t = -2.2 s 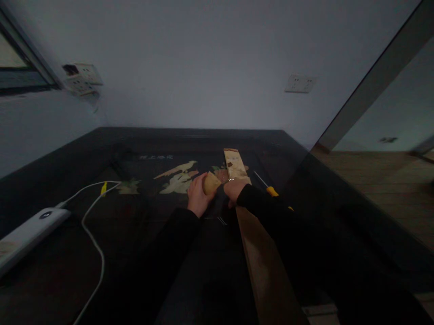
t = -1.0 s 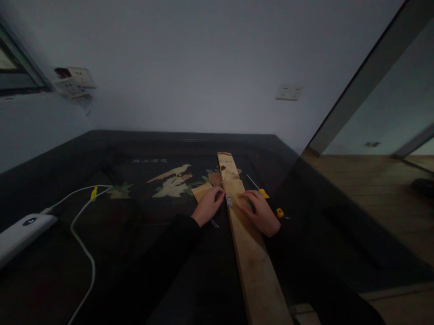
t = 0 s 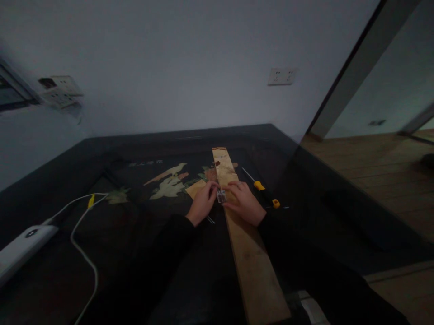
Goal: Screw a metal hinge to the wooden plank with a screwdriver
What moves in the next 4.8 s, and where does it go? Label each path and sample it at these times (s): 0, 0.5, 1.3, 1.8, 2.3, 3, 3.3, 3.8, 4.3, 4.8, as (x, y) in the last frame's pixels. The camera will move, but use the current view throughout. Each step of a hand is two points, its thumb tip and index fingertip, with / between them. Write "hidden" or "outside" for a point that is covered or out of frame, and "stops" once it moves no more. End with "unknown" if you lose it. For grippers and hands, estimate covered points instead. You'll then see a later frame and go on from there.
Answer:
small wooden block: (195, 190) (195, 190) (206, 190) (212, 200) stops
left hand: (217, 188)/(220, 188) (213, 187)/(216, 182) (210, 198)/(204, 184) (216, 209)/(216, 189) (215, 210)/(215, 191) (212, 209)/(219, 192) (215, 209)/(218, 192) (214, 209)/(218, 193) stops
right hand: (224, 204)/(222, 189) (220, 204)/(218, 191) (221, 203)/(219, 190) (221, 203)/(219, 191) (220, 203)/(218, 191) (212, 226)/(210, 223) (212, 227)/(208, 226) (213, 226)/(210, 227) (209, 223)/(208, 221) (207, 225)/(205, 221)

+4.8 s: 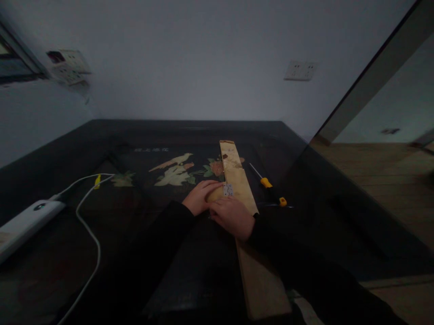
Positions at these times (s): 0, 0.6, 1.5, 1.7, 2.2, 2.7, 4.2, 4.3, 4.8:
silver screw: hidden (226, 168) hidden hidden (224, 177) (223, 182) hidden hidden hidden
right hand: (211, 216)/(210, 212) (230, 173)/(224, 169) (237, 179)/(235, 179) (235, 178)/(236, 178) (223, 175)/(221, 173) (223, 180)/(222, 179) stops

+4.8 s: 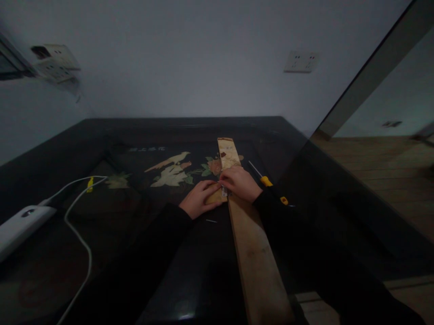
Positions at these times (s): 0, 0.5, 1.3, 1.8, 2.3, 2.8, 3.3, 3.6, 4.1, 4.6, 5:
yellow and black screwdriver: (267, 182) (267, 182) (266, 182) (267, 182) (270, 159) (241, 133) (235, 151) (233, 152) (233, 152) (218, 150) (218, 150)
right hand: (220, 182)/(221, 182) (219, 182)/(222, 181) (255, 185)/(255, 180) (270, 194)/(270, 180) (281, 170)/(283, 156) (260, 101)/(260, 98) (238, 124)/(237, 120) (235, 126)/(235, 123) (233, 128)/(234, 125) (210, 133)/(210, 126) (208, 128)/(207, 120)

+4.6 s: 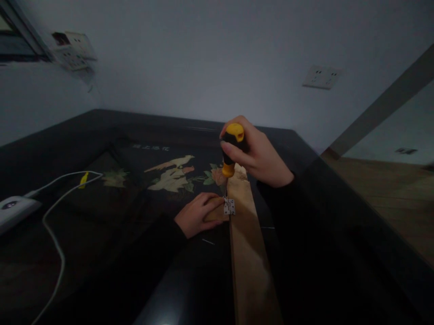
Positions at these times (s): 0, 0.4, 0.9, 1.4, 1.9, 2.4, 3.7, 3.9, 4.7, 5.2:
yellow and black screwdriver: (229, 168) (228, 167) (227, 171) (228, 170) (228, 173) (228, 174) (228, 175) (228, 176) (227, 179) (226, 180)
right hand: (222, 146)/(222, 138) (221, 140)/(220, 130) (212, 149)/(219, 137) (223, 146)/(218, 132) (211, 152)/(216, 138) (213, 153)/(210, 142) (215, 155)/(209, 139) (222, 155)/(207, 141) (215, 165)/(209, 146) (215, 164)/(205, 143)

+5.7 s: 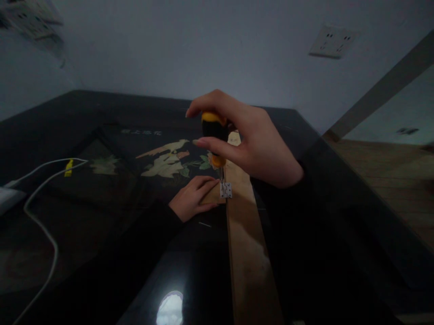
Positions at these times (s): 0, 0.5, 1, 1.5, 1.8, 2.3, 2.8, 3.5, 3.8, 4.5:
yellow and black screwdriver: (218, 160) (218, 160) (217, 161) (214, 163) (213, 165) (213, 165) (211, 168) (208, 167) (206, 163) (207, 161)
right hand: (199, 142)/(189, 119) (195, 141)/(190, 120) (190, 142)/(190, 125) (189, 145)/(180, 125) (194, 148)/(176, 131) (188, 150)/(182, 136) (180, 152)/(173, 137) (183, 150)/(159, 139) (177, 161)/(163, 145) (186, 160)/(158, 141)

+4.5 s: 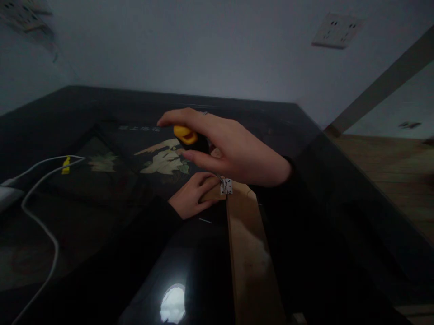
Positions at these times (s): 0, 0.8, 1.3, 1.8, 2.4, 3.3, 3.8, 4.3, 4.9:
yellow and black screwdriver: (205, 156) (216, 141) (270, 150) (280, 178) (278, 182) (283, 181) (281, 188) (282, 194) (276, 192)
silver screw: (205, 220) (205, 220) (205, 220) (205, 220) (206, 211) (209, 196) (213, 198) (213, 202) (206, 195)
left hand: (215, 200)/(223, 180) (216, 200)/(224, 178) (216, 201)/(222, 177) (207, 203)/(213, 198) (211, 222)/(208, 220) (210, 196)/(211, 193) (214, 199)/(216, 197) (213, 201)/(217, 199) (209, 195)/(212, 191)
right hand: (183, 155)/(154, 135) (206, 114)/(191, 58) (310, 119)/(312, 114) (311, 173)/(307, 171) (308, 175)/(307, 171) (316, 175)/(313, 171) (316, 180)/(316, 175) (319, 188)/(325, 178) (302, 195)/(318, 178)

